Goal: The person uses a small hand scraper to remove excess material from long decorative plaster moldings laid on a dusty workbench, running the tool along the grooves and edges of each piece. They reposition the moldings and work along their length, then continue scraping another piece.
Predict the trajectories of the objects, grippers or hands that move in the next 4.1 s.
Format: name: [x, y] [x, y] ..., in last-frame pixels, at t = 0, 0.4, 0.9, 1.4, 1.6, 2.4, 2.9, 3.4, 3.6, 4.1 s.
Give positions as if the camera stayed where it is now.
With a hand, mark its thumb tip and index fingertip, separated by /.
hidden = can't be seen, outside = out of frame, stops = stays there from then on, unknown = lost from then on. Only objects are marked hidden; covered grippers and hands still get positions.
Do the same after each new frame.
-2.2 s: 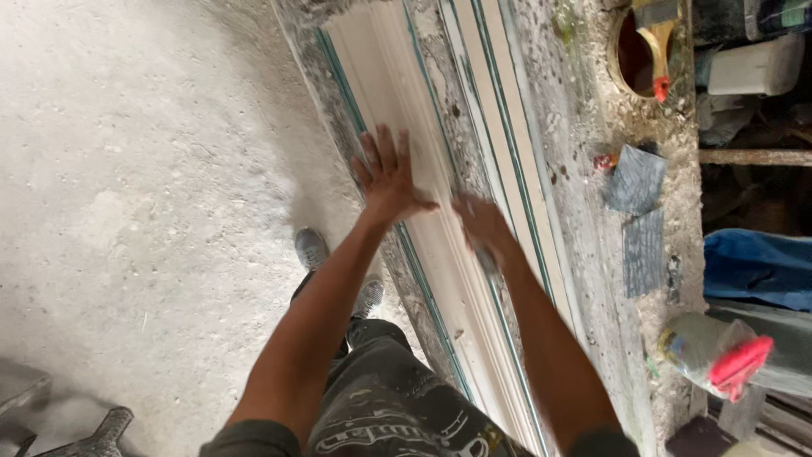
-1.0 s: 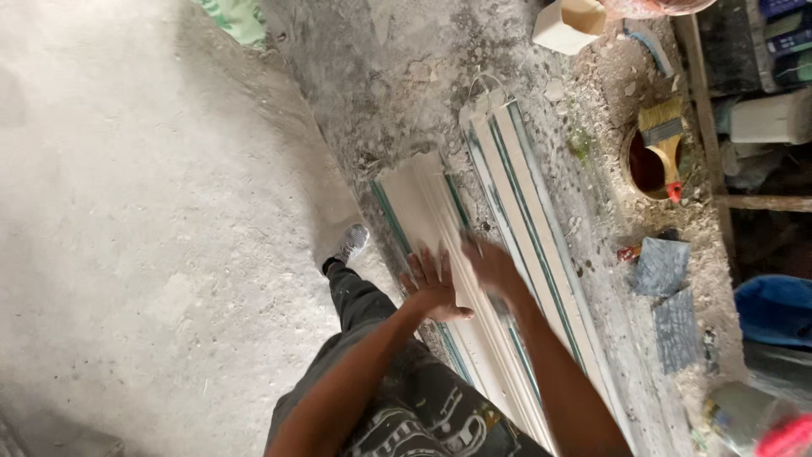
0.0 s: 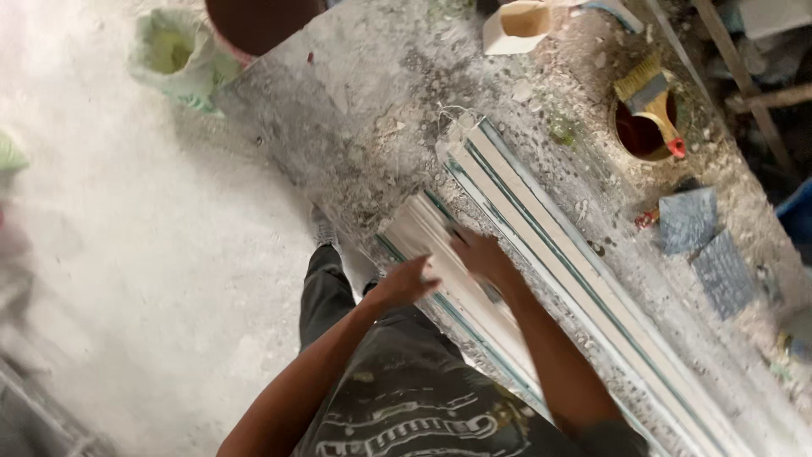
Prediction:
small metal hand scraper: [480, 273] [445, 207] [475, 259] [520, 356] [541, 386] [444, 265] [534, 371] [579, 420] [548, 387] [454, 288]
left hand: [441, 283]/[431, 252] [418, 233]/[417, 213] [405, 217]/[404, 191] [419, 260]/[431, 245] [419, 261]/[434, 249] [332, 183]/[320, 169] [393, 225]/[393, 216] [443, 268]/[437, 257] [431, 252]/[431, 237] [402, 248]/[415, 222]
right hand: [448, 235]/[448, 221] [441, 209]/[447, 216] [469, 254]/[463, 247] [508, 328]/[501, 311] [534, 377]/[533, 371] [455, 261]/[450, 258] [561, 377]/[546, 367] [606, 426]/[591, 415] [574, 395]/[561, 384] [476, 293]/[471, 289]

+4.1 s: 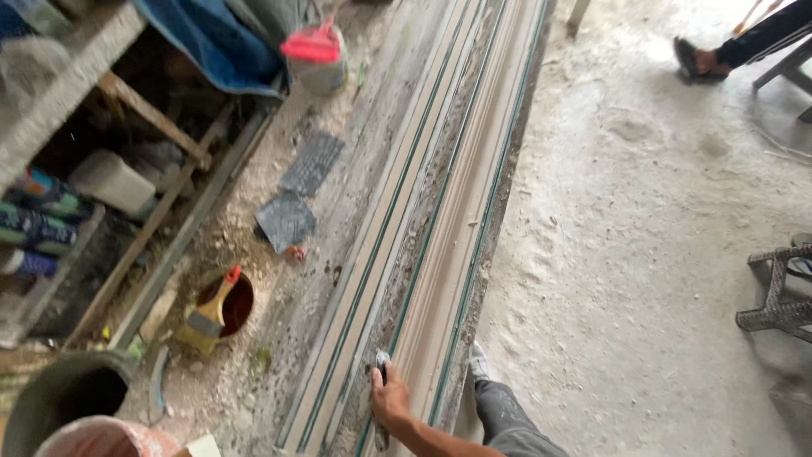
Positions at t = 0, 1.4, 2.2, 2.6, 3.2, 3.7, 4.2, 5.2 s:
small metal hand scraper: [382, 381] [452, 169] [470, 110] [483, 74] [452, 156] [468, 114] [494, 41] [485, 54]
left hand: [381, 433]/[354, 435] [452, 346]/[397, 327] [470, 194]/[430, 182] [464, 178]/[433, 177] [457, 183]/[444, 187] [458, 168]/[434, 169] [490, 113]/[463, 108] [486, 104]/[464, 94]
right hand: [375, 362]/[379, 360] [443, 145]/[443, 160] [464, 84]/[463, 103] [481, 53]/[476, 68] [452, 148]/[448, 153] [465, 99]/[462, 107] [489, 17]/[490, 34] [484, 31]/[484, 45]

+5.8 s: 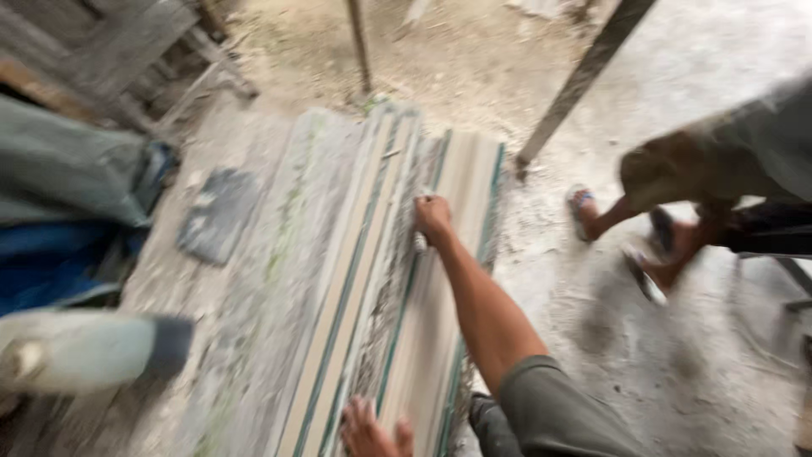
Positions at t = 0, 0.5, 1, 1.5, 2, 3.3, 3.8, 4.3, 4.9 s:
small metal hand scraper: [421, 226] [389, 335] [379, 373] [426, 208] [415, 263] [493, 71] [458, 75] [419, 124] [364, 197]
left hand: [399, 411]/[362, 395] [375, 384]/[351, 379] outside/[322, 453] [425, 311]/[400, 297] [442, 299]/[409, 281] [420, 284]/[397, 271] [405, 294]/[383, 288] [398, 310]/[392, 372] [399, 297]/[380, 368]
right hand: [412, 193]/[413, 205] [388, 303]/[391, 305] [377, 337]/[381, 337] [416, 175]/[417, 193] [415, 211]/[421, 213] [474, 105]/[453, 107] [457, 105]/[446, 109] [421, 129]/[413, 144] [382, 211]/[373, 235]

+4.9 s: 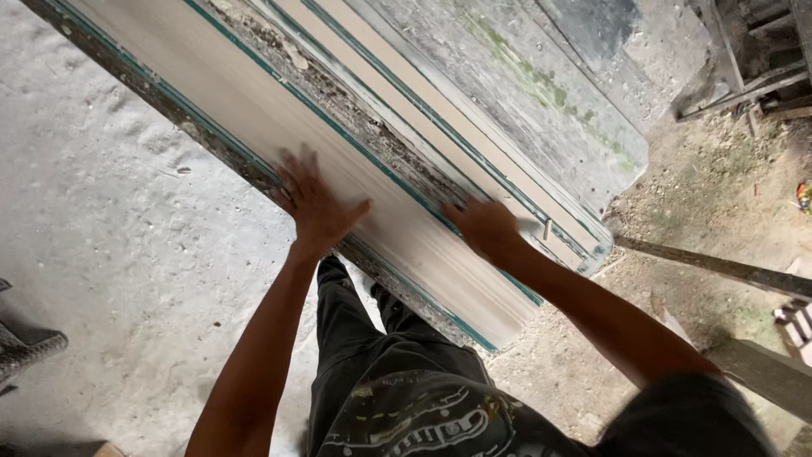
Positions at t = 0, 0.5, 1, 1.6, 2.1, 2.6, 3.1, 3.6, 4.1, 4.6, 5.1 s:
small metal hand scraper: [495, 217] [493, 199] [499, 198] [441, 146] [314, 21] outside outside outside outside outside outside
left hand: [372, 204]/[309, 151] [378, 202]/[315, 150] [362, 185]/[291, 125] [306, 120]/[212, 73] [301, 133]/[229, 73] [309, 133]/[228, 73] [307, 143]/[255, 94] outside outside outside outside
right hand: [470, 229]/[450, 207] [454, 206]/[440, 187] [465, 203]/[447, 188] [409, 149]/[392, 140] [288, 36]/[265, 22] [258, 18]/[258, 9] outside outside [219, 2]/outside outside outside

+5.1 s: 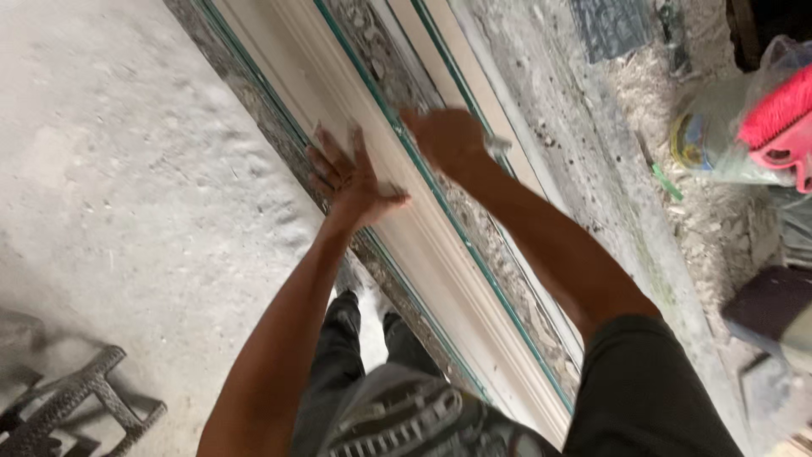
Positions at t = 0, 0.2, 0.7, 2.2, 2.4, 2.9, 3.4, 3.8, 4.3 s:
small metal hand scraper: [467, 135] [495, 204] [433, 77] [387, 22] outside outside outside outside outside
left hand: [409, 196]/[348, 125] [410, 196]/[350, 124] [411, 192]/[349, 121] outside outside outside outside outside outside
right hand: [428, 143]/[421, 127] [462, 202]/[447, 181] [399, 88]/[387, 60] [346, 12]/outside outside outside outside outside outside

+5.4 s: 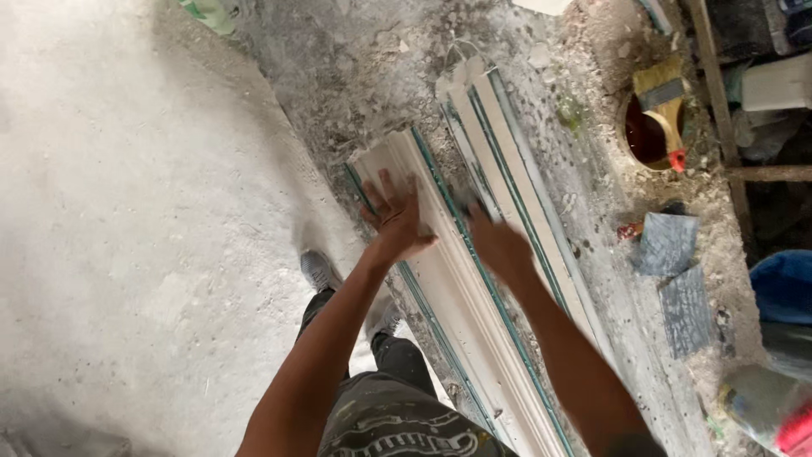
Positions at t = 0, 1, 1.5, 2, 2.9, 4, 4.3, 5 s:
small metal hand scraper: [482, 218] [457, 146] [480, 187] [483, 195] [473, 200] [516, 302] [520, 260] [471, 192]
left hand: [443, 239]/[410, 171] [443, 234]/[414, 168] [445, 235]/[415, 168] [442, 237]/[415, 168] [439, 236]/[407, 168] [439, 242]/[407, 174] [437, 250]/[407, 178] [413, 285]/[396, 207]
right hand: [469, 225]/[474, 205] [446, 154]/[461, 128] [464, 194]/[468, 178] [460, 180]/[463, 148] [461, 195]/[456, 179] [508, 302]/[499, 284] [511, 280]/[520, 268] [463, 205]/[471, 192]

